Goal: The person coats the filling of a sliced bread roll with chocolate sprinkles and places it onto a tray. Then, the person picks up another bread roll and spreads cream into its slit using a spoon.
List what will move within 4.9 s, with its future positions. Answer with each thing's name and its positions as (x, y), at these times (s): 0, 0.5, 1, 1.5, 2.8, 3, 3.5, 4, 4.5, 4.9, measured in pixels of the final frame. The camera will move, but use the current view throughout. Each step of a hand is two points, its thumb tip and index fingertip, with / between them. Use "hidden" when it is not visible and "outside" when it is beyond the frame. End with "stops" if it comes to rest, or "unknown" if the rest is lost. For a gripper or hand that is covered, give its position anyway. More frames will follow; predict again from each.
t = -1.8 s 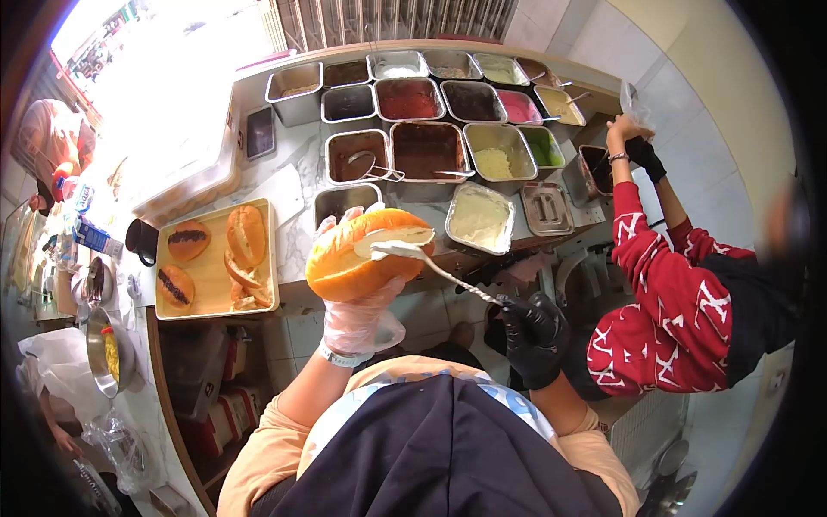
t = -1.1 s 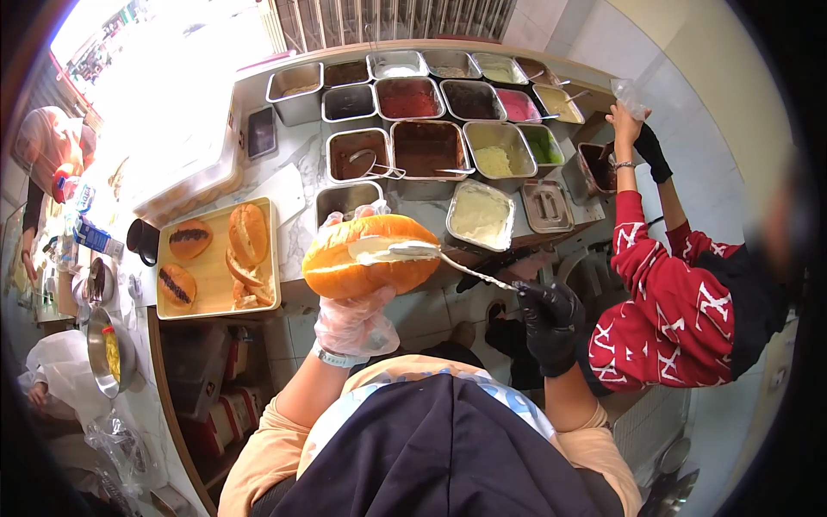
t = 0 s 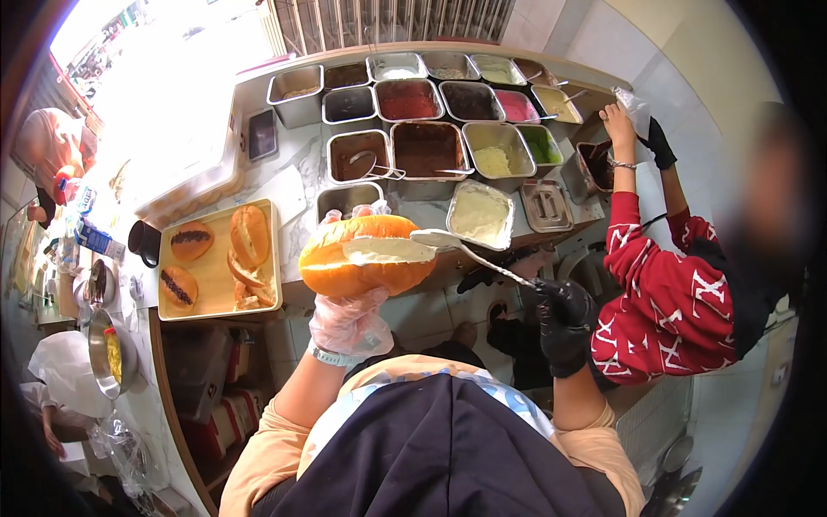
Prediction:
cream-filled bread roll: (367, 256) (374, 260) (360, 263) (366, 264) (353, 265) (353, 263) (362, 259) (375, 257) (402, 248) (373, 254)
long metal spoon: (478, 257) (479, 254) (475, 262) (462, 263) (480, 242) (477, 248) (524, 221) (508, 226) (537, 219) (507, 222)
left hand: (388, 299)/(340, 217) (401, 302)/(349, 215) (403, 278)/(368, 233) (405, 276)/(359, 245) (396, 277)/(357, 237) (394, 281)/(364, 236) (387, 292)/(338, 218) (398, 293)/(341, 220) (422, 285)/(374, 210) (395, 288)/(349, 219)
right hand: (532, 295)/(533, 286) (537, 291)/(541, 278) (539, 275)/(532, 280) (532, 272)/(522, 276) (552, 255)/(545, 253) (552, 258)/(545, 252) (571, 243)/(567, 240) (540, 234)/(537, 236) (580, 246)/(578, 241) (536, 238)/(540, 236)

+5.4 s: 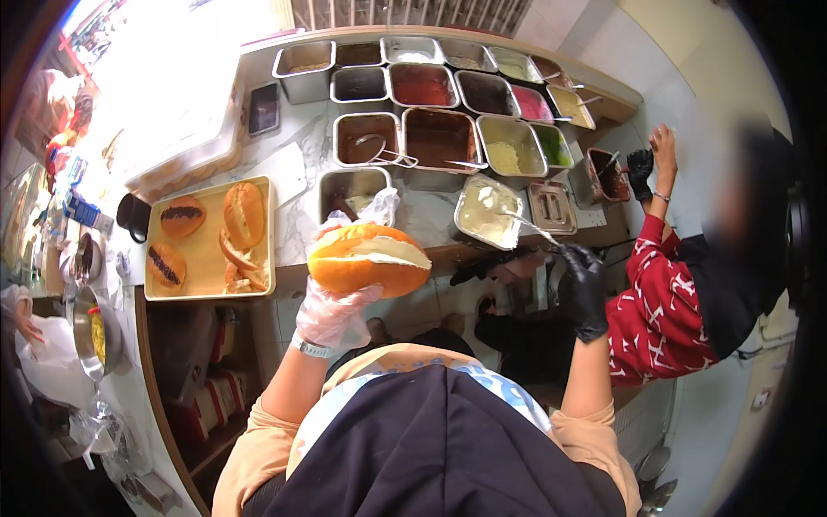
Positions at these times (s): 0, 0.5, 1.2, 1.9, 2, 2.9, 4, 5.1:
cream-filled bread roll: (368, 260) (367, 264) (374, 280) (351, 286) (345, 289) (348, 288) (335, 300) (345, 293)
long metal spoon: (519, 220) (424, 254) (423, 289) (406, 292) (416, 282) (418, 292) (402, 295) (404, 305)
left hand: (382, 295)/(345, 223) (397, 303)/(373, 240) (404, 322)/(391, 267) (386, 319)/(369, 265) (381, 323)/(360, 261) (387, 322)/(353, 258) (377, 332)/(358, 277) (385, 328)/(366, 270)
right hand: (565, 254)/(559, 247) (504, 276)/(503, 271) (506, 312)/(496, 313) (493, 319)/(490, 311) (493, 317)/(490, 309) (501, 319)/(493, 318) (493, 332)/(489, 324) (504, 327)/(501, 325)

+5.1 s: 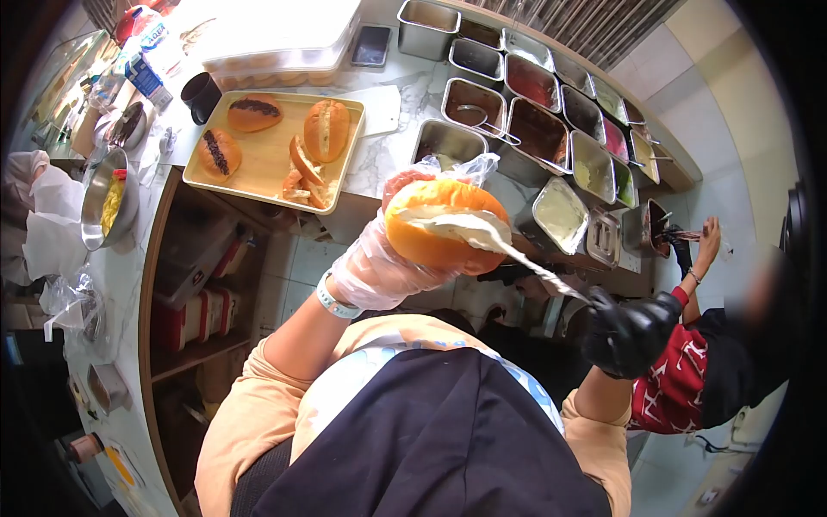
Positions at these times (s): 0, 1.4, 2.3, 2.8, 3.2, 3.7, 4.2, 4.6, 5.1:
cream-filled bread roll: (447, 226) (446, 226) (445, 220) (473, 224) (505, 242) (514, 244) (503, 250) stops
long metal spoon: (512, 253) (512, 228) (592, 244) (575, 234) (589, 253) (556, 264) (557, 265) (539, 263) (547, 267)
left hand: (471, 275)/(480, 210) (456, 273)/(444, 170) (435, 259)/(424, 182) (470, 264)/(459, 194) (498, 278)/(507, 217) (506, 283)/(526, 227) (493, 289)/(518, 227) (495, 291)/(516, 224) (500, 288)/(510, 216)
right hand: (595, 300)/(596, 297) (582, 267)/(585, 266) (607, 272)/(605, 284) (598, 259)/(590, 268) (626, 289)/(617, 288) (617, 284)/(613, 278) (620, 283)/(617, 276) (603, 279)/(603, 270) (611, 284)/(611, 277)

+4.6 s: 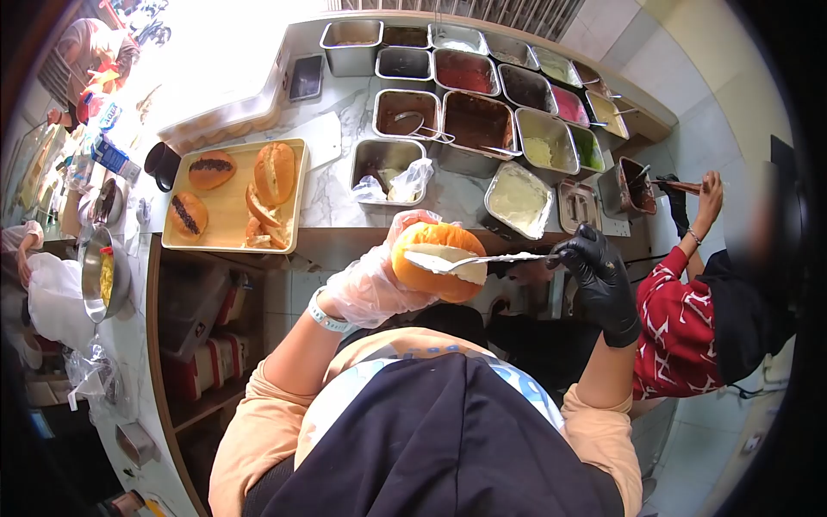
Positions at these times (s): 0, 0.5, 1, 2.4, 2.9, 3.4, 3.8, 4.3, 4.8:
cream-filled bread roll: (438, 261) (431, 257) (437, 249) (376, 184) (372, 191) (390, 202) (413, 219) (396, 227) (432, 217)
long metal spoon: (486, 258) (494, 262) (496, 259) (478, 228) (476, 247) (499, 229) (530, 185) (551, 203) (571, 212)
left hand: (439, 298)/(441, 228) (438, 296)/(433, 220) (447, 294)/(451, 222) (415, 197)/(366, 192) (421, 204)/(356, 200) (418, 228)/(349, 186) (430, 265)/(386, 186) (392, 267)/(367, 184) (432, 260)/(405, 176)
right hand: (562, 260)/(560, 250) (571, 264)/(569, 256) (574, 260)/(575, 253) (566, 257)/(574, 250) (562, 278)/(569, 270) (594, 259)/(597, 255) (613, 243)/(616, 238) (583, 236)/(584, 229) (612, 262)/(612, 255)

